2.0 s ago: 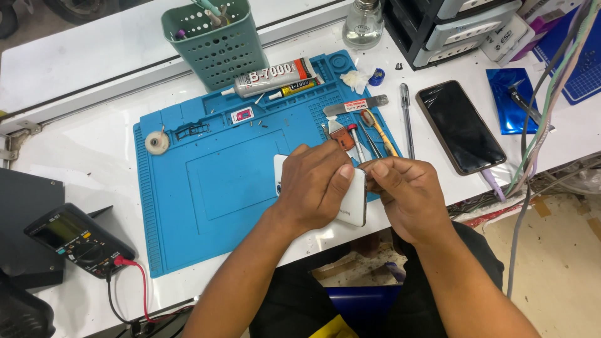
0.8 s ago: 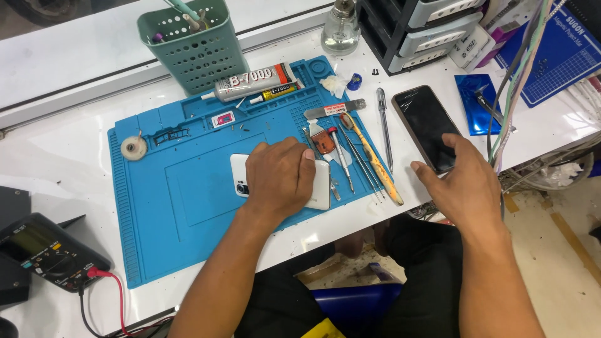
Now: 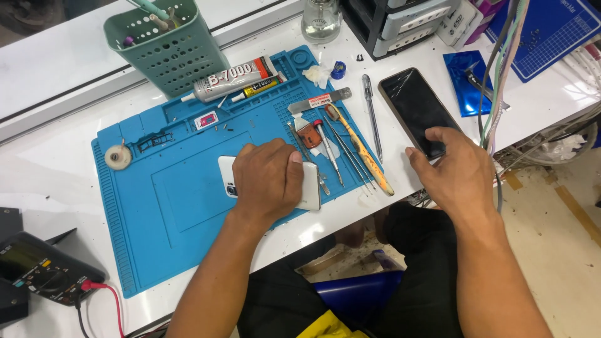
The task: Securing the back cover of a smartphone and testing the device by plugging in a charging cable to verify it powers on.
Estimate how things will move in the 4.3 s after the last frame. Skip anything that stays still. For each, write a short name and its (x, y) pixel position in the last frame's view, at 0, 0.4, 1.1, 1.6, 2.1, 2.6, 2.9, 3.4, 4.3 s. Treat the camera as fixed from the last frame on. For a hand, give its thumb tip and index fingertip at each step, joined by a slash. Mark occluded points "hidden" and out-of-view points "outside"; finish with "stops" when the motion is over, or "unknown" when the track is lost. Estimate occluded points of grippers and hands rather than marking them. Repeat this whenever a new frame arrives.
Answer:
white smartphone: (269, 182) (271, 181) (272, 182) (276, 185) (275, 186) (275, 175) (300, 127) (275, 147) (264, 146)
left hand: (296, 153)/(296, 166) (297, 151)/(297, 168) (298, 151)/(298, 169) (311, 158)/(304, 173) (313, 161)/(304, 173) (302, 153)/(298, 133) (274, 132)/(219, 111) (269, 138)/(300, 119) (265, 146)/(287, 110)
right hand: (412, 151)/(430, 134) (410, 152)/(421, 143) (406, 155)/(413, 156) (366, 170)/(358, 169) (324, 177)/(322, 177) (328, 165)/(320, 160) (351, 143)/(343, 140) (300, 177)/(295, 162) (278, 204)/(296, 145)

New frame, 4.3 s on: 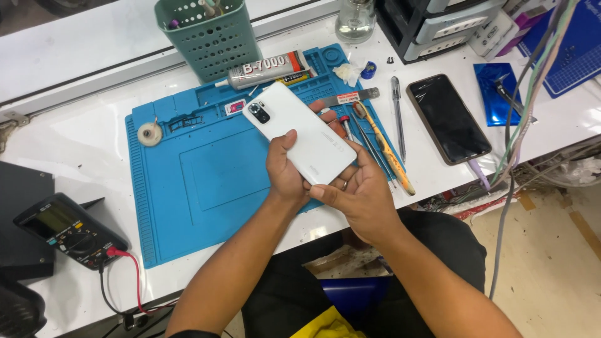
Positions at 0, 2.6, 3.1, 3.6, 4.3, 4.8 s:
white smartphone: (300, 133) (298, 120) stops
left hand: (300, 134)/(323, 102) (308, 118)/(318, 113) (307, 118)/(318, 115) (313, 128)/(307, 105) (319, 131)/(311, 107) (320, 130)/(315, 109)

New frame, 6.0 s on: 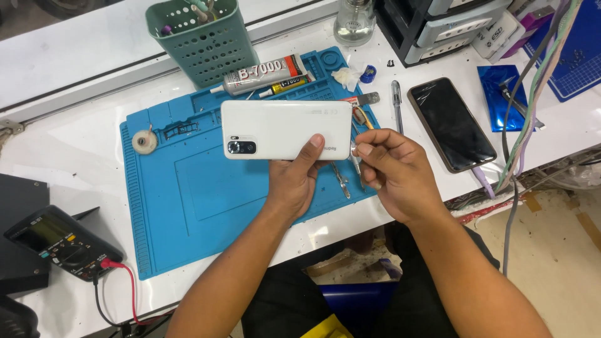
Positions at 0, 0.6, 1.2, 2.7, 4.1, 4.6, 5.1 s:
white smartphone: (286, 131) (290, 131) (293, 133) (302, 133) (317, 137) (292, 129) (288, 129)
metal tweezers: (375, 161) (375, 161) (375, 161) (375, 161) (375, 161) (375, 161) (367, 145)
left hand: (319, 133)/(313, 118) (323, 137)/(318, 119) (326, 139)/(322, 122) (321, 138)/(320, 123) (326, 138)/(333, 137) (307, 127)/(317, 131) (301, 127)/(310, 128)
right hand: (361, 145)/(356, 138) (358, 151)/(362, 136) (356, 153)/(362, 139) (364, 144)/(353, 156) (339, 178)/(348, 164) (395, 143)/(393, 133) (381, 166)/(390, 167)

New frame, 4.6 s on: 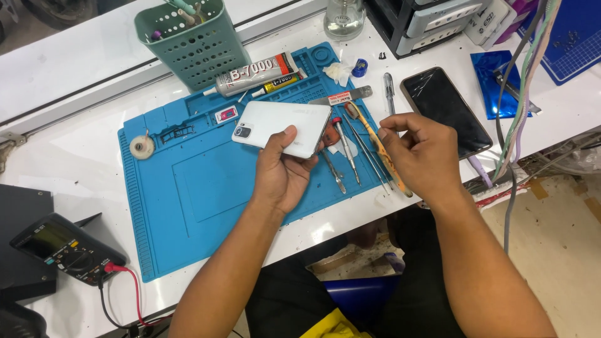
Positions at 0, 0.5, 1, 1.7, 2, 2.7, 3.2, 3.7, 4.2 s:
white smartphone: (281, 129) (277, 128) (277, 129) (294, 130) (295, 132) (300, 133) stops
metal tweezers: (367, 154) (359, 141) (360, 139) (365, 118) (390, 123) (409, 143) (411, 142) (419, 157) (417, 165)
left hand: (296, 125)/(306, 129) (290, 125)/(299, 127) (291, 125)/(298, 126) (292, 127)/(303, 133) (293, 128)/(306, 133) (301, 129)/(316, 138) (304, 128)/(322, 134) stops
right hand: (385, 137)/(383, 127) (374, 161)/(383, 161) (375, 159)/(381, 165) (376, 134)/(371, 122) (370, 141)/(375, 131) (356, 153)/(390, 139) (356, 148)/(388, 142) (356, 154)/(390, 150) (352, 158)/(382, 155)

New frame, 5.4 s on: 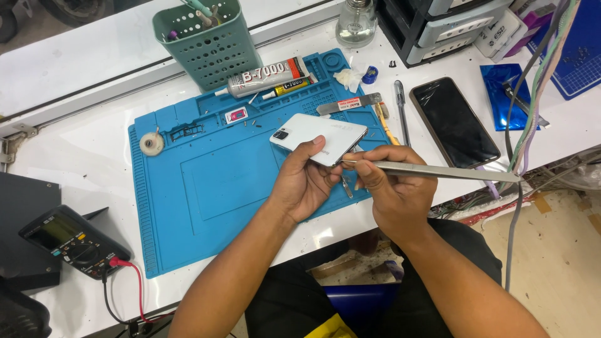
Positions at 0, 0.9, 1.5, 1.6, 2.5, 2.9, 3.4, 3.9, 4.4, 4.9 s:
white smartphone: (318, 139) (319, 140) (319, 141) (319, 140) (321, 143) (318, 141) (298, 135) (301, 136) (328, 144) (304, 149)
metal tweezers: (432, 171) (435, 169) (448, 172) (450, 172) (449, 169) (454, 155) (422, 138) (417, 145) (398, 172) (398, 172)
left hand: (323, 136)/(338, 148) (320, 138)/(336, 150) (325, 136)/(341, 148) (324, 137)/(340, 149) (322, 139)/(334, 152) (322, 138)/(333, 150) (309, 142)/(308, 124) (314, 147)/(310, 125) (347, 173)/(351, 161) (299, 155)/(338, 124)
right hand: (359, 161)/(366, 157) (363, 159)/(368, 157) (361, 159)/(367, 158) (362, 158)/(368, 157) (364, 158)/(369, 158) (377, 151)/(384, 149) (429, 159)/(440, 158) (427, 167)/(440, 167) (385, 168)/(376, 158) (336, 186)/(335, 176)

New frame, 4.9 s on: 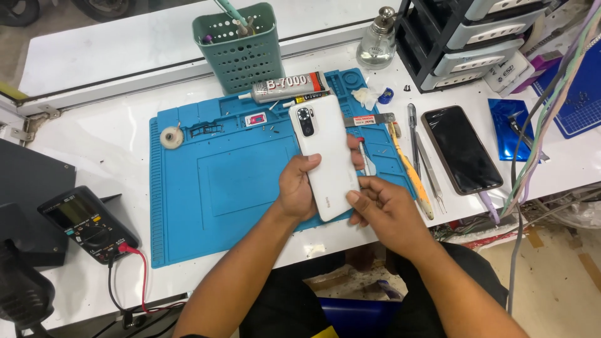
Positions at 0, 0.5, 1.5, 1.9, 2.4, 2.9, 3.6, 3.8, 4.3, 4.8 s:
white smartphone: (325, 157) (329, 159) (330, 151) (319, 160) (323, 178) (328, 190) (339, 195) (339, 194) stops
left hand: (322, 161)/(359, 137) (340, 166)/(331, 122) (318, 141)/(344, 131) (285, 129)/(351, 140) (320, 159)/(341, 178) (329, 168)/(348, 179) (341, 171)/(361, 183) (342, 171)/(361, 181) (344, 168)/(361, 181) (345, 166)/(360, 185)
right hand: (352, 194)/(350, 186) (332, 207)/(339, 178) (355, 193)/(337, 187) outside outside (373, 232)/(372, 208) (360, 192)/(358, 172) (356, 195)/(358, 173) (357, 188)/(360, 170) (363, 182)/(364, 170)

